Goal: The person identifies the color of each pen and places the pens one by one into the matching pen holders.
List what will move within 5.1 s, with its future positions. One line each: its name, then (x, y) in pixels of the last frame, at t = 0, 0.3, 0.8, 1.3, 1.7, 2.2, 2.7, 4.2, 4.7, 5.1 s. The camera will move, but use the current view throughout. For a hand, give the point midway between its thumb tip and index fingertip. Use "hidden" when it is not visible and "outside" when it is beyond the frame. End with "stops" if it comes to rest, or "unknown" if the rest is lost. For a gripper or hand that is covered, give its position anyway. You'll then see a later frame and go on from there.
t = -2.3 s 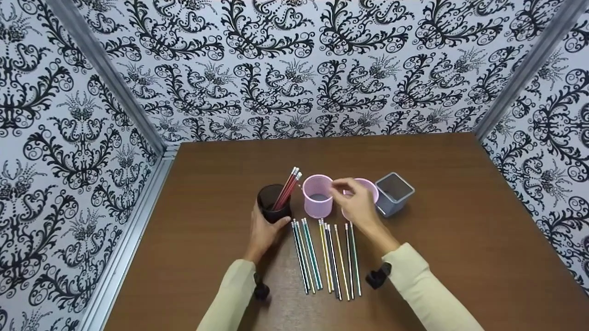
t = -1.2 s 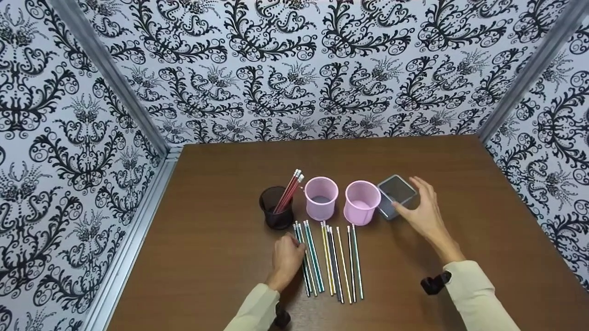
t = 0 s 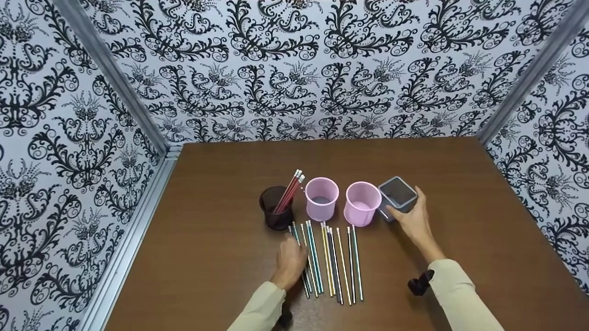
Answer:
green pencil: (303, 257) (303, 256) (306, 257) (348, 239) (378, 196) (382, 181) (377, 186) (384, 199) stops
left hand: (303, 248) (305, 251) (308, 247) (353, 235) (380, 195) (381, 176) (377, 184) (373, 194) (340, 219) (320, 229)
right hand: (406, 199) (404, 202) (402, 207) (401, 211) stops

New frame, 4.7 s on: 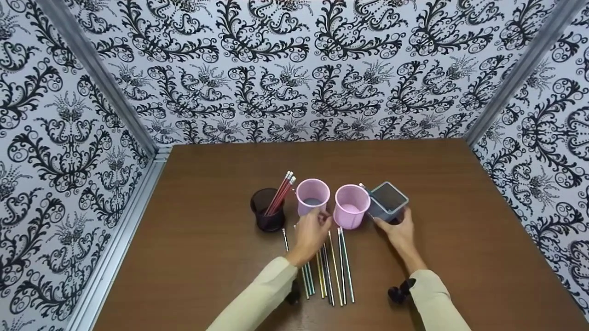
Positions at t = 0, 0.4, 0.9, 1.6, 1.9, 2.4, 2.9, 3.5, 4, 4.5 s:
green pencil: (306, 270) (306, 270) (306, 270) (309, 257) (311, 256) (315, 254) (320, 254) (336, 239) (354, 209) (367, 189)
left hand: (331, 221) (312, 231) (300, 243) (308, 245) (309, 242) (311, 237) (320, 238) (337, 224) (355, 196) (368, 180)

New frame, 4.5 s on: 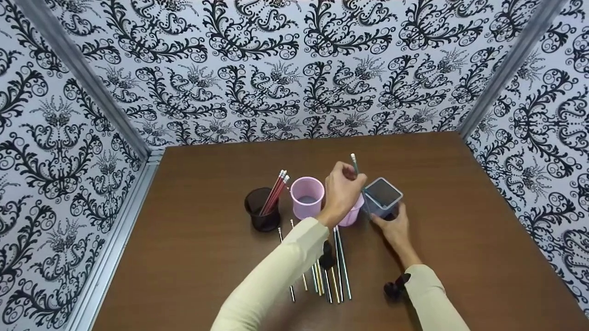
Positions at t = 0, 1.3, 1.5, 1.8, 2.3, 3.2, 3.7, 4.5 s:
green pencil: (360, 186) (366, 188) (368, 191) stops
green pencil: (315, 279) (315, 279) (315, 279) (315, 279) (315, 279) (315, 279) (315, 279) (311, 263)
left hand: (361, 177) (365, 179) (367, 183) (367, 190) (367, 195) (340, 200) (317, 225) (307, 239)

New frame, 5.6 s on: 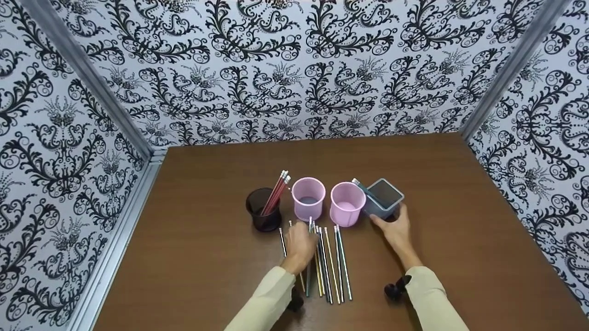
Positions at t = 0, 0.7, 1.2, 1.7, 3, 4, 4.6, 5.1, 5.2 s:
green pencil: (309, 257) (331, 226) (353, 190) (351, 180) (367, 194) stops
left hand: (313, 239) (336, 206) (345, 174) (338, 171) (361, 188) (352, 226) (343, 240) stops

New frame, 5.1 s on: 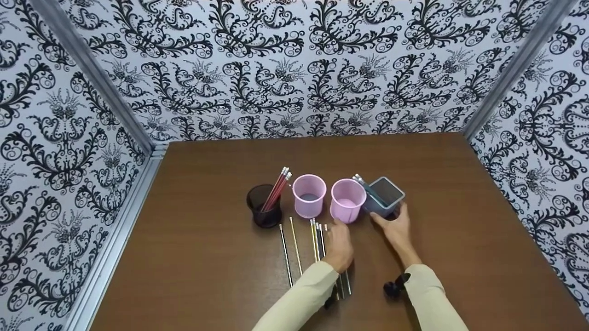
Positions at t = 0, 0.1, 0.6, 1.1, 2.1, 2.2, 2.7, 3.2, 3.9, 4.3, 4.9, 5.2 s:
green pencil: (345, 261) (345, 262) (344, 260) (353, 248) (360, 178) (359, 177) (365, 184) (370, 190) stops
left hand: (340, 233) (341, 234) (344, 237) (356, 221) (350, 164) (349, 163) (354, 172) (361, 180) (364, 188) (364, 189) (357, 194) (352, 199)

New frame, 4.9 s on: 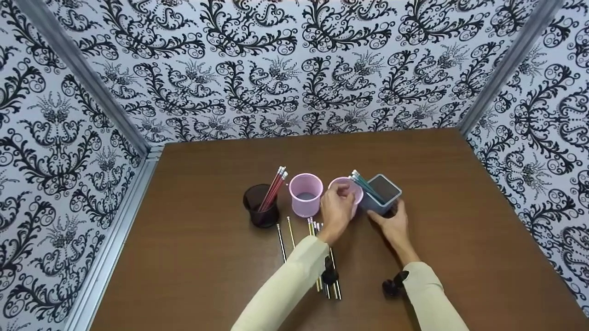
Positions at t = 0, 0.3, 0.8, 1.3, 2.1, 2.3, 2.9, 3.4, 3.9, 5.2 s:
black pencil: (336, 278) (336, 278) (336, 278) (336, 278) (336, 278) (336, 278) (319, 259) (318, 260) (321, 263) (304, 178)
left hand: (353, 193) (349, 197) (330, 209) (309, 214) (305, 207) (305, 206) (308, 196) stops
right hand: (382, 205) (382, 206) (386, 210) (389, 227) (345, 246) (338, 248) (332, 250) (332, 251) (336, 252) (326, 174)

